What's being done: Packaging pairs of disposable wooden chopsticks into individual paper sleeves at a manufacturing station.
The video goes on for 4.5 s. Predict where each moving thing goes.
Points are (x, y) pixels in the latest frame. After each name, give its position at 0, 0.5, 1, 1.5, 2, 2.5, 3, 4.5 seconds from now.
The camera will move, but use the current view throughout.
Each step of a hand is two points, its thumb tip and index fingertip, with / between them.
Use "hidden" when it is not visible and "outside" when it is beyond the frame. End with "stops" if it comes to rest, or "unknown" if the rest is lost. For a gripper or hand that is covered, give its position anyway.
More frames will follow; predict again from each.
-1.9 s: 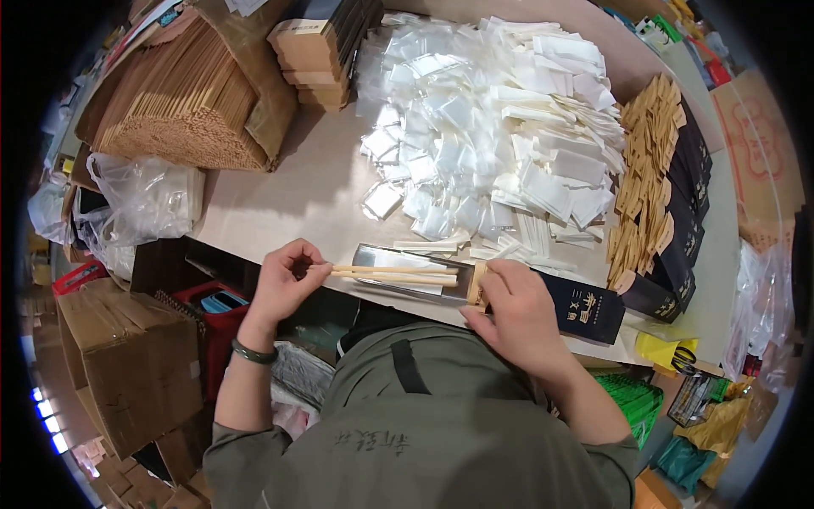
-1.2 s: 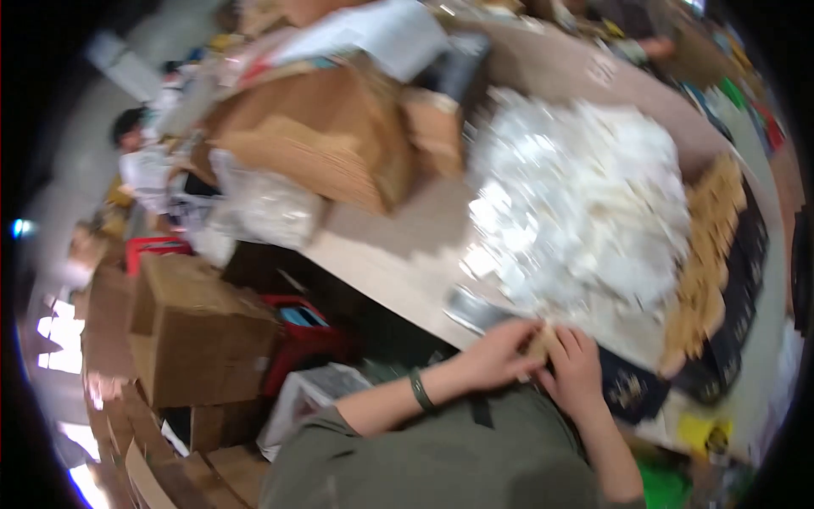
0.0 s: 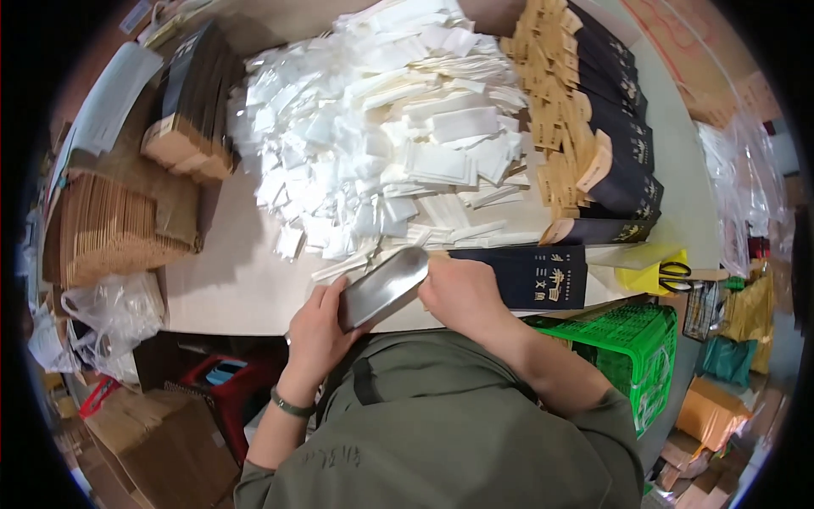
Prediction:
metal scoop: (382, 288) (351, 275) (373, 305) (340, 304) (328, 294) stops
black paper sleeve with tan flap: (511, 276) (504, 272) (506, 272) (496, 284) (463, 272) (466, 289) stops
row of filled black sleeves: (588, 121) (588, 121) (588, 121) (582, 114) (575, 91) (582, 105) stops
left hand: (360, 328)/(343, 284) (345, 318)/(323, 276) (361, 341)/(353, 283) (457, 321)/(474, 253) (443, 339)/(461, 245) (433, 352)/(468, 312) (429, 362)/(471, 315) (217, 258)/(206, 242)
right hand: (425, 279)/(437, 282) (419, 282)/(445, 289) (411, 292)/(422, 288) (609, 244)/(618, 160) (602, 194)/(606, 116) outside/(434, 495) (434, 487)/(407, 475) (448, 179)/(448, 169)

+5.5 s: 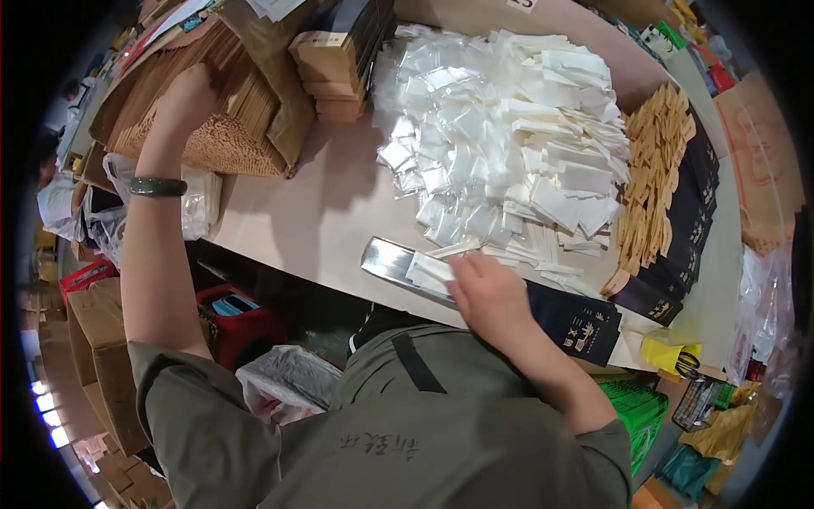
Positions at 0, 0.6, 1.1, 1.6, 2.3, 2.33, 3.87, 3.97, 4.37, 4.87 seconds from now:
metal scoop: (410, 270) (410, 270) (410, 270) (443, 296) (474, 281) (474, 283) (448, 274) stops
black paper sleeve with tan flap: (549, 316) (551, 314) (554, 316) (567, 314) hidden hidden hidden hidden hidden hidden
black paper sleeve with tan flap: hidden hidden hidden hidden (585, 307) (583, 308) (559, 308) (559, 308) (559, 308) (565, 303)
pair of wooden chopsticks: hidden (343, 262) (448, 282) hidden hidden hidden hidden hidden hidden hidden
white folded napkin: (432, 272) (439, 280) (450, 279) hidden hidden hidden hidden hidden hidden hidden
white folded napkin: hidden hidden hidden hidden hidden hidden (540, 199) (546, 199) (428, 278) (427, 273)
left hand: (210, 81)/(207, 80) (294, 260)/(297, 258) (424, 272)/(426, 262) (419, 306)/(429, 268) (423, 311)/(425, 273) (422, 314)/(427, 274) (310, 188)/(310, 164) (203, 86)/(200, 75) (192, 89)/(197, 82) (320, 266)/(322, 265)
right hand: (454, 289)/(457, 278) (474, 323)/(487, 305) (478, 322)/(486, 294) (499, 311)/(496, 293) (497, 308)/(514, 305) (497, 305)/(512, 303) (554, 215)/(557, 216) (556, 216)/(560, 218) (459, 292)/(458, 287) (480, 320)/(491, 294)

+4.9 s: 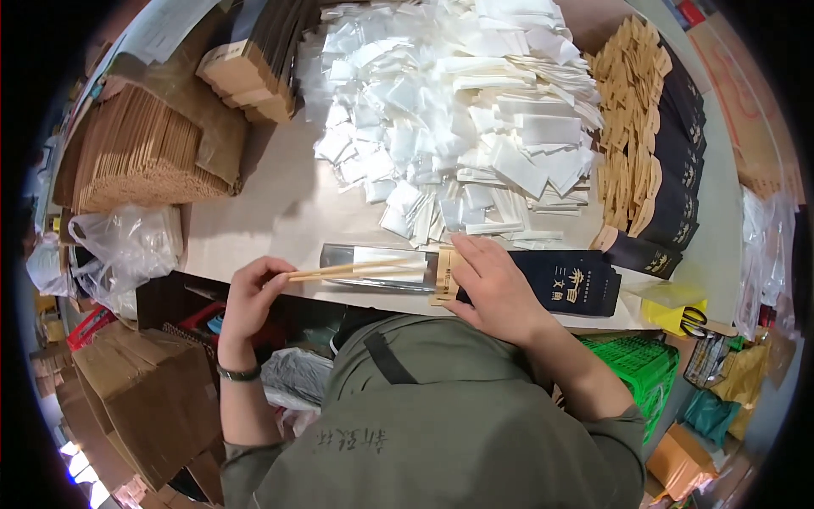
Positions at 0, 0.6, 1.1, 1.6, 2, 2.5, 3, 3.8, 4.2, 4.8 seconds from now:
metal scoop: (379, 268) (379, 268) (384, 242) (451, 254) (411, 291) (386, 287) stops
black paper sleeve with tan flap: hidden hidden (523, 284) (568, 288) (549, 288) (540, 291) (540, 291) (540, 291) (540, 291) (528, 290)
pair of wooden chopsticks: hidden hidden hidden hidden hidden hidden hidden hidden (277, 213) (406, 269)
white folded napkin: hidden hidden hidden hidden hidden (513, 167) (513, 166) (384, 274) (374, 287) (402, 260)
small clear plastic packet: hidden hidden hidden hidden hidden (391, 185) (348, 289) (348, 289) (348, 289) hidden
left hand: (284, 275)/(286, 273) (435, 284)/(428, 250) (377, 308)/(366, 284) (417, 305)/(406, 276) (389, 320)/(396, 269) (389, 200)/(379, 185) (314, 235)/(303, 209) (133, 141)/(130, 129) (252, 278)/(260, 272) (376, 268)/(375, 256)
right hand: (453, 304)/(459, 276) (440, 294)/(443, 266) (597, 218)/(613, 205) (478, 284)/(500, 281) (440, 286)/(451, 287) (506, 225)/(510, 219) (527, 184)/(530, 182) (405, 276)/(415, 270) (389, 305)/(399, 288) (444, 303)/(453, 277)

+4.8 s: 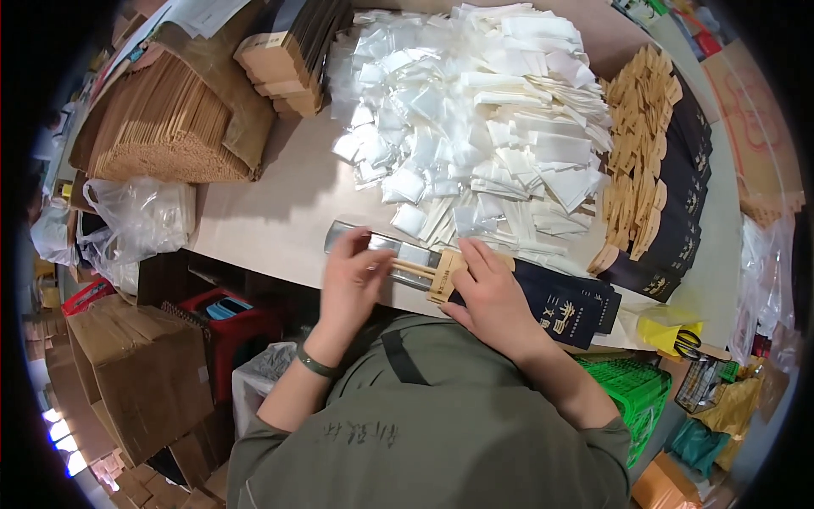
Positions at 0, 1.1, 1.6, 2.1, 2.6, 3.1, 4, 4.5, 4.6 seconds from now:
metal scoop: (387, 255) (542, 333) (436, 275) (411, 272) stops
black paper sleeve with tan flap: (534, 295) (568, 302) hidden hidden hidden hidden hidden hidden hidden
black paper sleeve with tan flap: hidden hidden (564, 295) (541, 300) stops
white folded napkin: hidden hidden hidden hidden (557, 167) (515, 204) (407, 265) (415, 265) (415, 265)
small clear plastic packet: hidden (407, 220) (407, 220) (414, 211) (419, 218) (407, 274) hidden hidden hidden
left hand: (386, 264)/(387, 252) (482, 353)/(493, 328) (391, 306)/(399, 257) (413, 238)/(415, 206) (412, 236)/(419, 213) (393, 281)/(393, 276) (167, 105)/(171, 99) (301, 260)/(302, 257) (316, 258)/(317, 254)
right hand: (450, 305)/(461, 281) (484, 306)/(489, 268) (480, 279)/(489, 285) (538, 254)/(548, 247) (567, 167)/(565, 162) (539, 217)/(540, 215) (416, 272)/(427, 255) (468, 318)/(479, 293) (471, 318)/(482, 294)

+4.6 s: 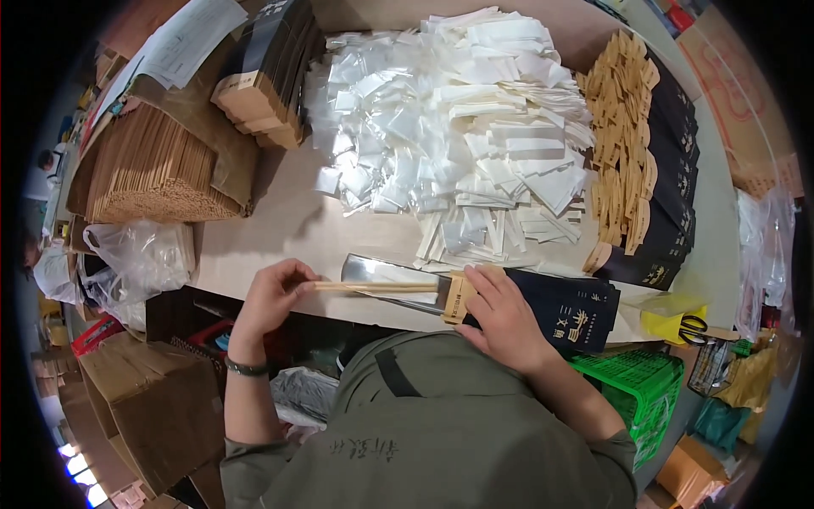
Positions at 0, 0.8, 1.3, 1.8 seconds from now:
metal scoop: (394, 284) (416, 290) (508, 328) (438, 279)
black paper sleeve with tan flap: (537, 308) (541, 305) (522, 294) hidden
left hand: (312, 289)/(312, 284) (409, 300)/(399, 247) (464, 369)/(476, 333) (404, 311)/(394, 277)
right hand: (467, 332)/(473, 307) (460, 324)/(451, 300) (512, 342)/(523, 294) (473, 294)/(486, 303)

